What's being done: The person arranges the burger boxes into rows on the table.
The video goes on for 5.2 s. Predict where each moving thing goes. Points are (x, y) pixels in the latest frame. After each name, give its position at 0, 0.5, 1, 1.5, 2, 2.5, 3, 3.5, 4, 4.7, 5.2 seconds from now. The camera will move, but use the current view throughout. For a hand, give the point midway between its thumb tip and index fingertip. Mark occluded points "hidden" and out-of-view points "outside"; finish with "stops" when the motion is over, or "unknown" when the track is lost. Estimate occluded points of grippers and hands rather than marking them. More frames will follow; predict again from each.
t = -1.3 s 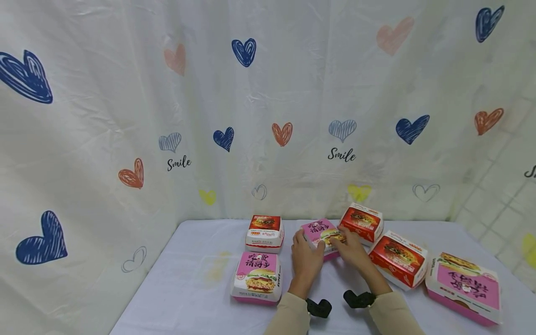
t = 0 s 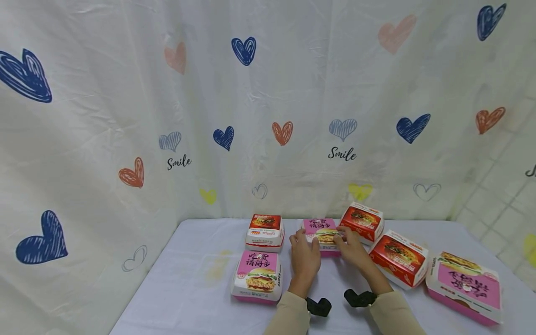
red and white burger box: (399, 259) (399, 259) (399, 259) (399, 259) (399, 259) (399, 259) (399, 259) (396, 260) (388, 268) (377, 276) (366, 279)
left hand: (318, 234) (317, 235) (316, 234) (314, 234) (318, 228) (345, 234) (374, 258) (383, 263) (378, 261) (368, 266) (361, 272)
right hand: (343, 234) (343, 233) (343, 233) (343, 232) (350, 227) (391, 214) (428, 234) (424, 244) (408, 250) (394, 258) (382, 262)

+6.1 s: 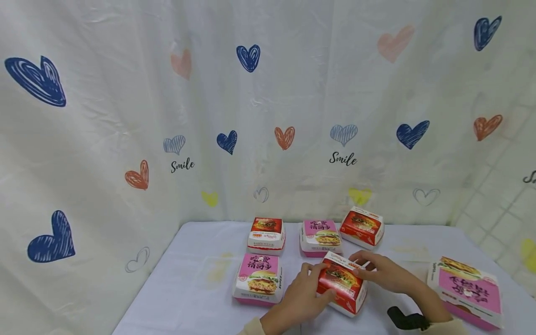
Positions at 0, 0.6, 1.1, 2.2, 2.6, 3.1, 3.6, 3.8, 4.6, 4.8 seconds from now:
red and white burger box: (343, 283) (341, 283) (341, 282) (341, 283) (340, 282) (338, 280) (335, 279) stops
left hand: (342, 279) (338, 278) (342, 281) (342, 282) (340, 280) (337, 280) (334, 278) (332, 279) (325, 275) (322, 274)

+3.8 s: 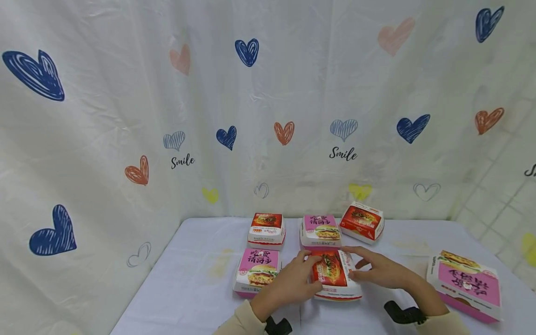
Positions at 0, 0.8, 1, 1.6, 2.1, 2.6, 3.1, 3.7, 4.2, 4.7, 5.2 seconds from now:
left hand: (332, 273) (325, 270) (322, 269) (318, 267) (319, 265) (330, 270) (331, 269) (332, 269) (331, 266) (335, 253) (341, 220)
right hand: (352, 264) (352, 266) (352, 266) (354, 267) (355, 269) (350, 263) (350, 263) (350, 264) (356, 261) (370, 248) (386, 231)

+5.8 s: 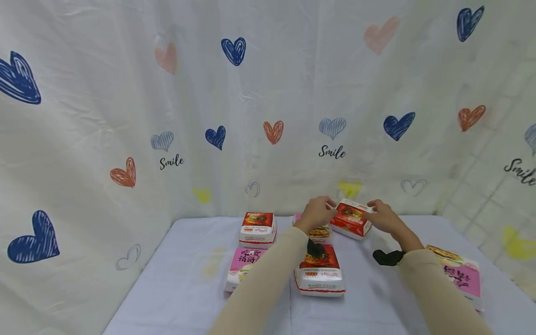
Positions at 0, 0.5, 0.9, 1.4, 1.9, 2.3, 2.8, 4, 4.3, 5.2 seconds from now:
red and white burger box: (352, 219) (354, 218) (356, 218) (362, 221) (364, 225) (365, 226) (363, 225) (363, 226) stops

